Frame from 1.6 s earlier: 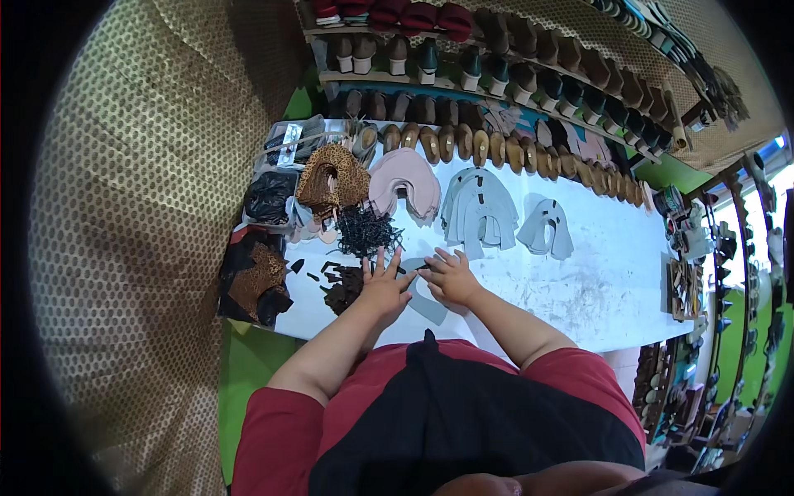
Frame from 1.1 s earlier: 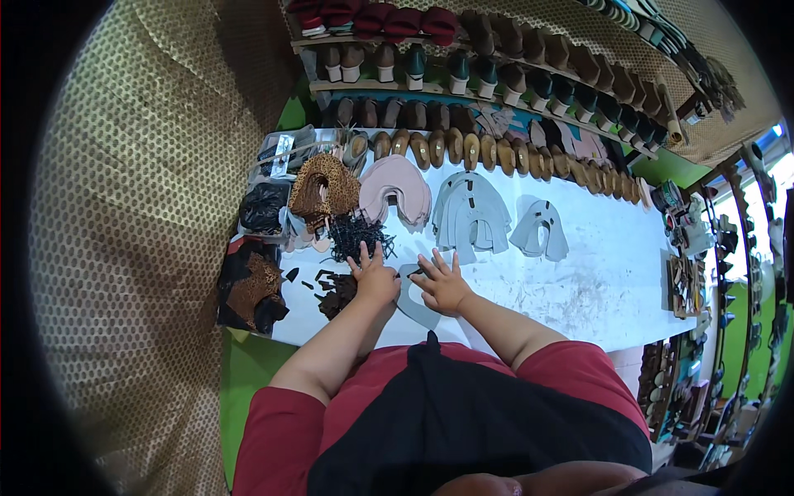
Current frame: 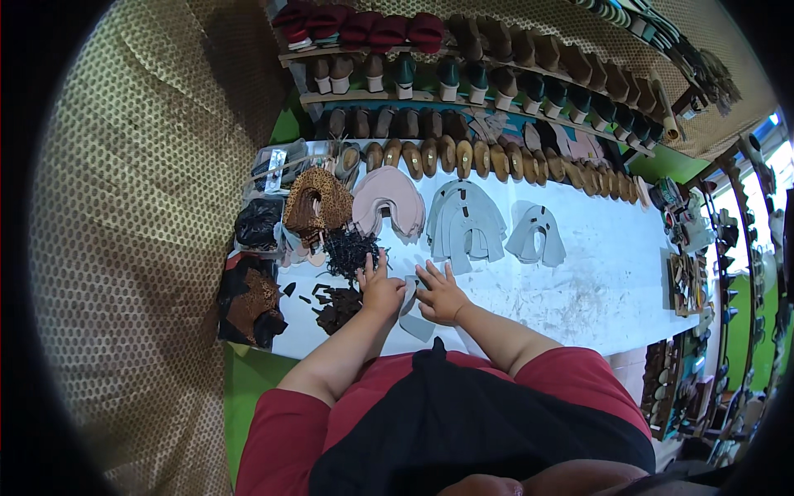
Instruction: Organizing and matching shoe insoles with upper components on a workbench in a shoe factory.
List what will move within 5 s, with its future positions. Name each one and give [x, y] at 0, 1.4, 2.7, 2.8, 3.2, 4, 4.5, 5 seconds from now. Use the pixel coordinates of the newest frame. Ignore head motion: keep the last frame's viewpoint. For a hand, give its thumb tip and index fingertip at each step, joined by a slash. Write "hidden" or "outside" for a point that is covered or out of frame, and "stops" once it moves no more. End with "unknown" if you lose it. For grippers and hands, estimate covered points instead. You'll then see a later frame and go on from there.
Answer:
left hand: [404, 290]/[404, 284] [397, 289]/[389, 286] [404, 289]/[402, 286] [403, 288]/[401, 288] [397, 286]/[394, 286] [401, 303]/[406, 280] [406, 311]/[408, 282] [332, 335]/[318, 308]
right hand: [424, 307]/[417, 291] [418, 311]/[407, 289] [422, 303]/[416, 291] [423, 302]/[418, 291] [423, 300]/[416, 288] [422, 297]/[419, 279] [420, 298]/[417, 275] [412, 293]/[414, 276]

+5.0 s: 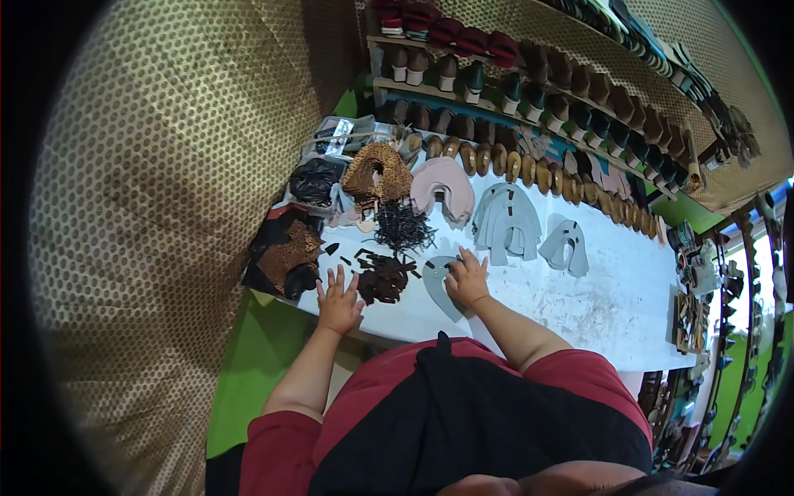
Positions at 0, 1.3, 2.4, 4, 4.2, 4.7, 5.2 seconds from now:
grey U-shaped shoe upper: [433, 279] [441, 271] [443, 269] stops
left hand: [363, 303]/[356, 273] [356, 288]/[362, 267] [424, 279]/[425, 263] [430, 278]/[430, 276] [430, 276]/[429, 275] [433, 266]/[430, 263] [441, 267]/[451, 243]
right hand: [447, 278]/[452, 263] [442, 284]/[445, 285] [431, 305]/[436, 285] [434, 301]/[441, 293] [436, 302]/[444, 293] [437, 301]/[445, 290] [441, 296]/[450, 282]

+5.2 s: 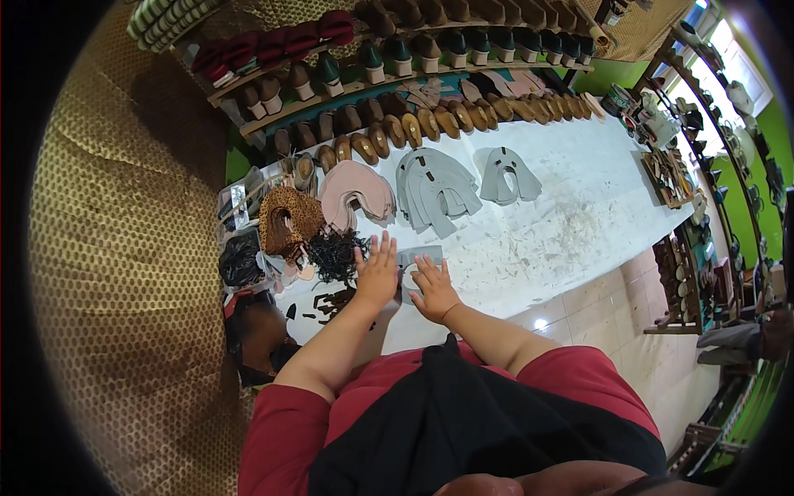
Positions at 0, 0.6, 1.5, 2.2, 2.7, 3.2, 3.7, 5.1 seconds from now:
small dark strip: hidden [416, 259] [399, 259] [401, 255] [402, 253] [401, 253] [400, 254] hidden
left hand: [396, 268]/[391, 240] [395, 267]/[387, 254] [349, 321]/[326, 290] [322, 361]/[293, 330] [320, 358]/[296, 328] [319, 356]/[298, 328] [318, 356]/[295, 330] [375, 353]/[323, 330]
right hand: [412, 294]/[413, 276] [412, 294]/[414, 273] [410, 297]/[403, 273] [401, 290]/[400, 261] [396, 293]/[400, 263] [394, 282]/[398, 252] [412, 305]/[400, 277] [411, 301]/[386, 269]

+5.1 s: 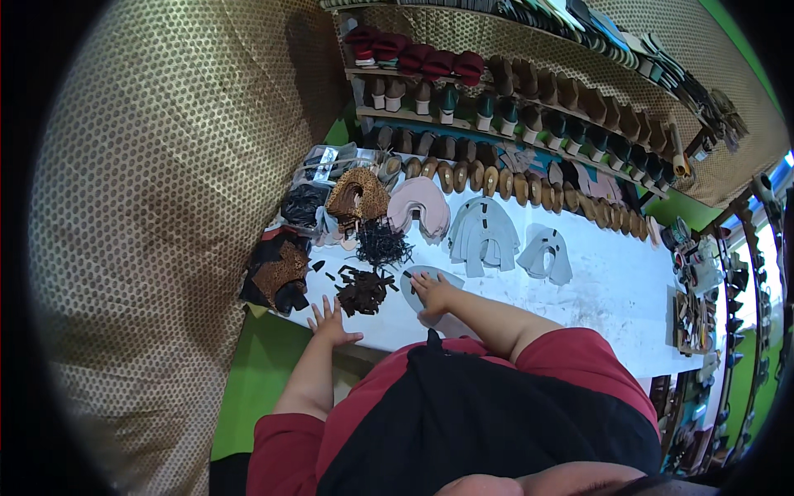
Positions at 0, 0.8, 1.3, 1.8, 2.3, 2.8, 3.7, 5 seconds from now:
grey U-shaped shoe upper: [414, 284] [415, 282] [415, 281] [415, 288] [436, 269] [555, 271] [548, 244] [552, 242]
small dark strip: hidden hidden [415, 290] hidden hidden hidden [541, 245] [543, 241]
left hand: [363, 339]/[334, 297] [362, 338]/[335, 297] [363, 337]/[336, 297] [364, 339]/[340, 298] [363, 335]/[340, 294] [358, 324]/[329, 290] [431, 339]/[409, 303] [433, 342]/[413, 303]

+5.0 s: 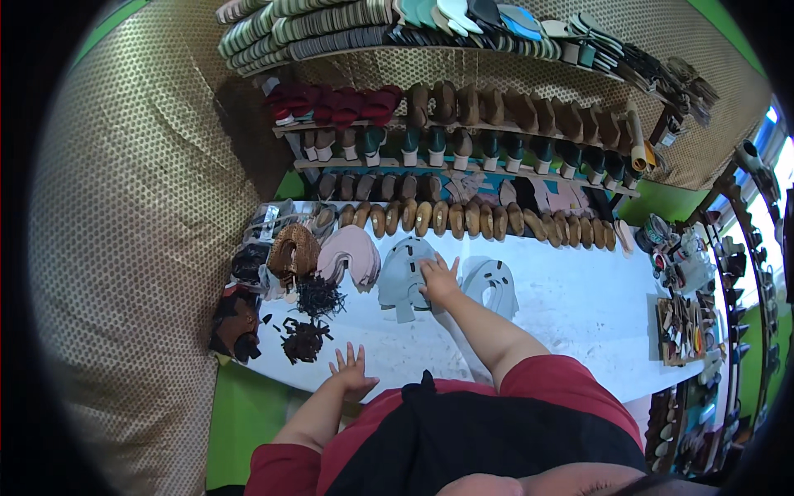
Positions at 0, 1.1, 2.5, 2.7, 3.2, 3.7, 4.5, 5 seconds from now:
grey U-shaped shoe upper: [408, 260] [382, 333] [386, 320] [386, 320] [376, 329] [376, 329] [368, 331] [367, 331]
small dark strip: hidden hidden [313, 318] [341, 314] [392, 320] [399, 319] [379, 324] [378, 323]
left hand: [379, 383]/[359, 346] [336, 355]/[331, 326] unknown
right hand: [423, 287]/[421, 265] [397, 323]/[398, 310] [312, 321]/[313, 318] [339, 314]/[340, 312] [398, 321]/[400, 318] [404, 320]/[404, 316] [384, 325]/[385, 322] [383, 323]/[384, 318]

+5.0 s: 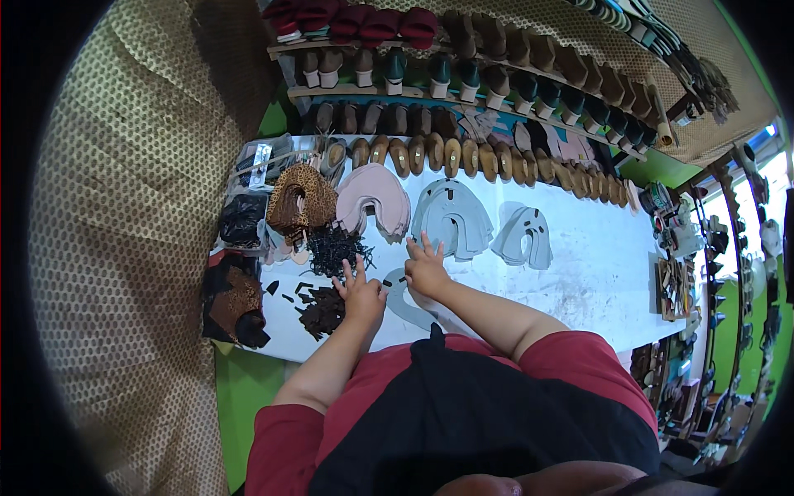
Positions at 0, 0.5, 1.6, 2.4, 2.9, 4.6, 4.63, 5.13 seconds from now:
grey U-shaped shoe upper: [396, 290] [397, 293] [408, 292] [410, 295] [413, 295] [402, 292] stops
left hand: [386, 295]/[380, 292] [389, 290]/[383, 287] [398, 282]/[399, 279] [399, 282]/[399, 281] [399, 282]/[396, 283] [407, 308]/[399, 277] stops
right hand: [409, 278]/[410, 272] [416, 298]/[405, 283] [422, 296]/[411, 284] [422, 296]/[417, 285] [423, 296]/[412, 285] [420, 292]/[420, 273] stops

